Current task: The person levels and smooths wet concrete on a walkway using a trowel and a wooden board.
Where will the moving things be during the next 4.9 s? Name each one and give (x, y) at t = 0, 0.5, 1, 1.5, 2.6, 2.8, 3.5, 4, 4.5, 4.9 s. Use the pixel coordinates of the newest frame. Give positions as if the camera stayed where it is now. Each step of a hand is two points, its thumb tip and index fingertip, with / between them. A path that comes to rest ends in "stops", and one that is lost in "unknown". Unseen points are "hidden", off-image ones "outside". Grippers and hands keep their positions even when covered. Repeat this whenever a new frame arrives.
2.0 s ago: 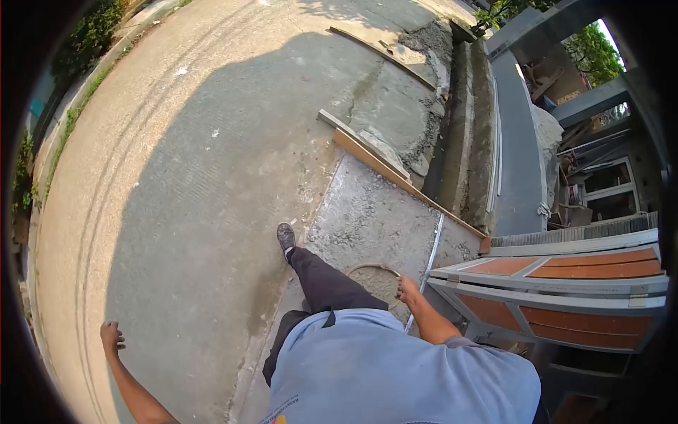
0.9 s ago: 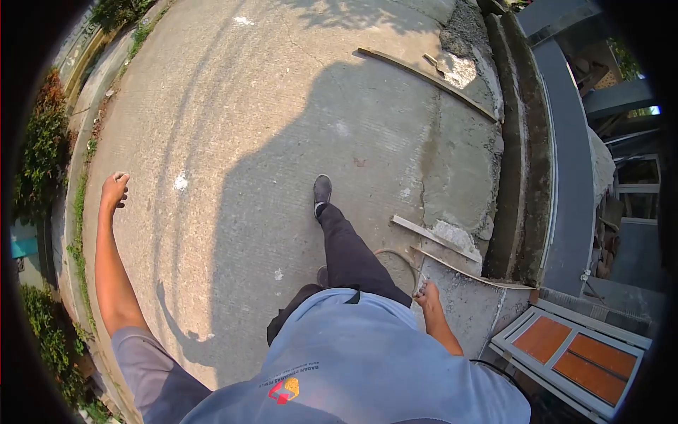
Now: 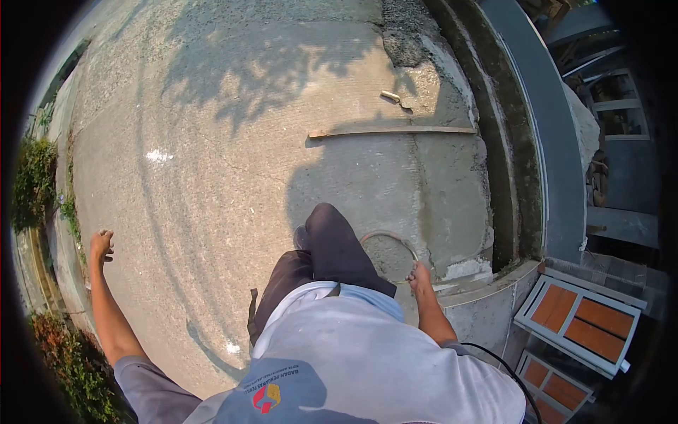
red plastic bucket with yellow wire handle: (388, 258) (361, 185) (369, 84) (372, 1) (373, 15) (372, 12) (379, 26) (401, 28) (389, 16) outside
left hand: (110, 231)/(110, 233) (135, 78)/(131, 84) (155, 61)/(150, 72) outside (399, 9)/(398, 9) (397, 3)/(395, 4) outside/(387, 2) outside outside outside
right hand: (415, 261)/(415, 265) (391, 163)/(392, 166) (393, 39)/(393, 39) outside (400, 7)/(397, 10) (401, 2)/(401, 8) (413, 22)/(410, 24) (414, 25)/(413, 25) (408, 13)/(405, 14) outside

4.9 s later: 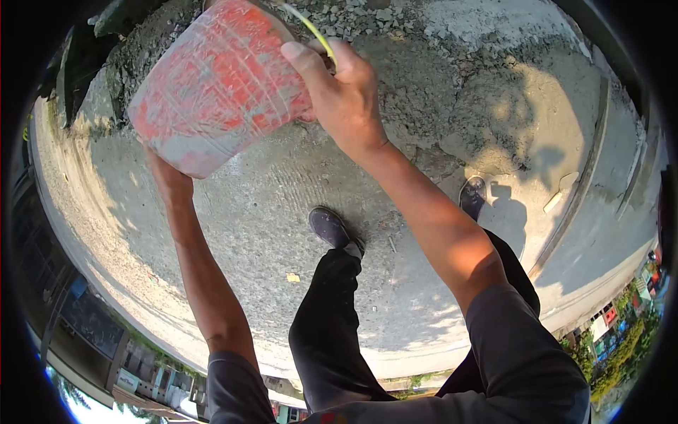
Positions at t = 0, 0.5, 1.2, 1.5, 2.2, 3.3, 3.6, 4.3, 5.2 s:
red plastic bucket with yellow wire handle: (222, 90) (251, 200) stops
metal trowel with white handle: (561, 191) (561, 191) (561, 191) (561, 191) (560, 191) (520, 185) (502, 154) (489, 154) (484, 121)
left hand: (150, 131)/(159, 112) (187, 296)/(213, 275) (240, 271)/(241, 275) (390, 275)/(370, 257) (482, 252)/(485, 229) (491, 290)/(492, 264) (489, 304)/(490, 277) (479, 321)/(483, 291) (482, 327)/(486, 301)
right hand: (291, 54)/(297, 66) (215, 285)/(219, 276) (486, 256)/(486, 250) (539, 278)/(539, 277) (554, 190)/(556, 195) (518, 195)/(525, 191) (508, 161)/(514, 154) (498, 161)/(506, 154) (487, 131)/(493, 123)

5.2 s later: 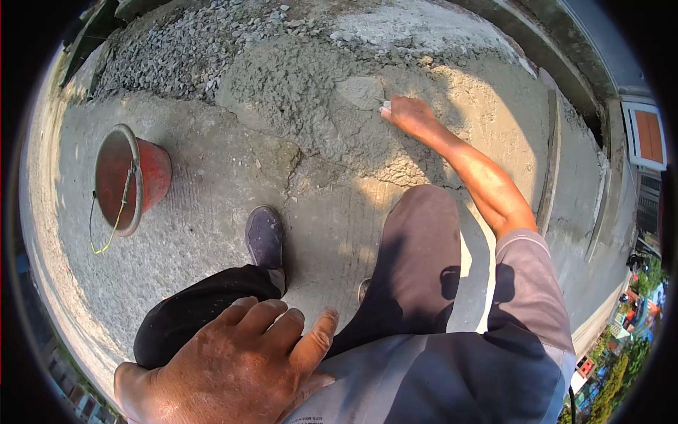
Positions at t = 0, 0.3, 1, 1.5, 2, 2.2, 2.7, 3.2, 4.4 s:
metal trowel with white handle: (377, 100) (397, 86) (281, 100) (285, 123) (246, 83) (295, 96) (255, 102) (208, 94) (288, 116)
left hand: (331, 388)/(330, 316) (332, 376)/(332, 301) (250, 385)/(267, 328) (252, 359)/(255, 317) (227, 361)/(236, 330) (259, 352)/(262, 311) (185, 283)/(204, 239) (178, 266)/(195, 231) (242, 313)/(260, 267)
right hand: (383, 113)/(395, 108) (402, 94)/(412, 96) (294, 107)/(305, 94) (302, 129)/(310, 114) (252, 92)/(269, 86) (286, 98)/(292, 116) (245, 100)/(248, 110) (195, 97)/(203, 103) (300, 137)/(316, 133)

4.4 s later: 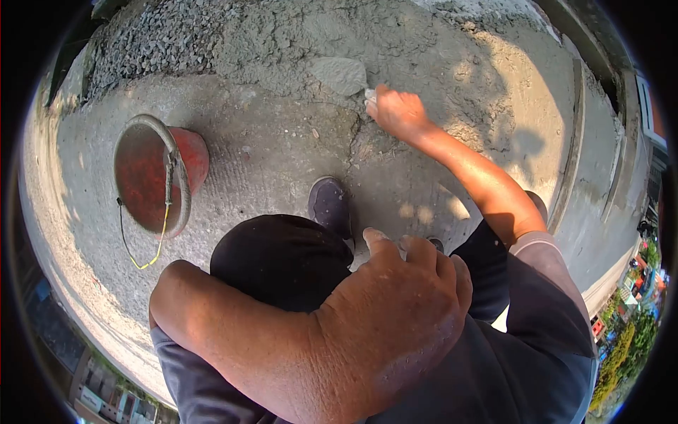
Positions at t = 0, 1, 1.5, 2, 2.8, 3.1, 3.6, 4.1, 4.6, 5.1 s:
metal trowel with white handle: (356, 85) (404, 112) (418, 108) (420, 83) (453, 59) (472, 75) (482, 88) (498, 66) (535, 166) (488, 125)
left hand: (428, 313)/(434, 267) (474, 337)/(485, 301) (463, 337)/(475, 300) (469, 335)/(475, 303) (464, 338)/(470, 295) (468, 328)/(474, 287) (465, 336)/(469, 292) (482, 324)/(481, 282) (532, 306)/(542, 266) (498, 283)/(515, 247)
right hand: (371, 107)/(386, 102) (412, 123)/(419, 115) (431, 122)/(439, 113) (432, 97)/(442, 86) (465, 78)/(474, 76) (480, 90)/(488, 86) (495, 109)/(503, 104) (502, 77)/(508, 77) (529, 165)/(527, 171) (484, 114)/(481, 123)

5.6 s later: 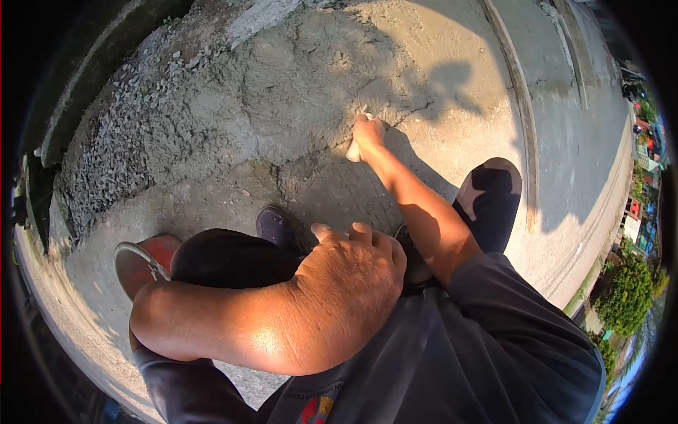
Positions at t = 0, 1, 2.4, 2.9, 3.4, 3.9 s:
metal trowel with white handle: (366, 118) (354, 74) (302, 87) (357, 111) (303, 102) (220, 110)
left hand: (374, 293)/(377, 247) (321, 289)/(325, 238) (272, 276)/(275, 235) (268, 283)/(274, 235) (269, 284)/(272, 247) (232, 247)/(228, 207)
right hand: (358, 116)/(361, 123) (344, 68)/(344, 78) (291, 92)/(300, 99) (342, 113)/(339, 122) (292, 103)/(295, 108) (211, 119)/(222, 124)

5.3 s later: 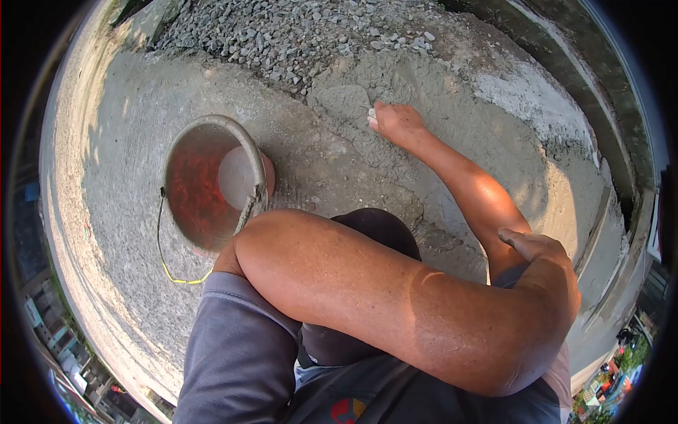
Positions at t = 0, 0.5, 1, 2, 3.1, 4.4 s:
metal trowel with white handle: (358, 107) (398, 106) (425, 90) (421, 156) (512, 141) (554, 182)
left hand: (505, 314)/(510, 282) (518, 317)/(521, 282) (513, 307)/(519, 275) (513, 332)/(530, 297) (506, 343)/(520, 315) (505, 333)/(526, 314)
right hand: (370, 119)/(382, 112) (409, 126)/(420, 124) (428, 108)/(438, 111) (428, 176)/(437, 174) (509, 149)/(509, 156) (547, 188)/(546, 194)

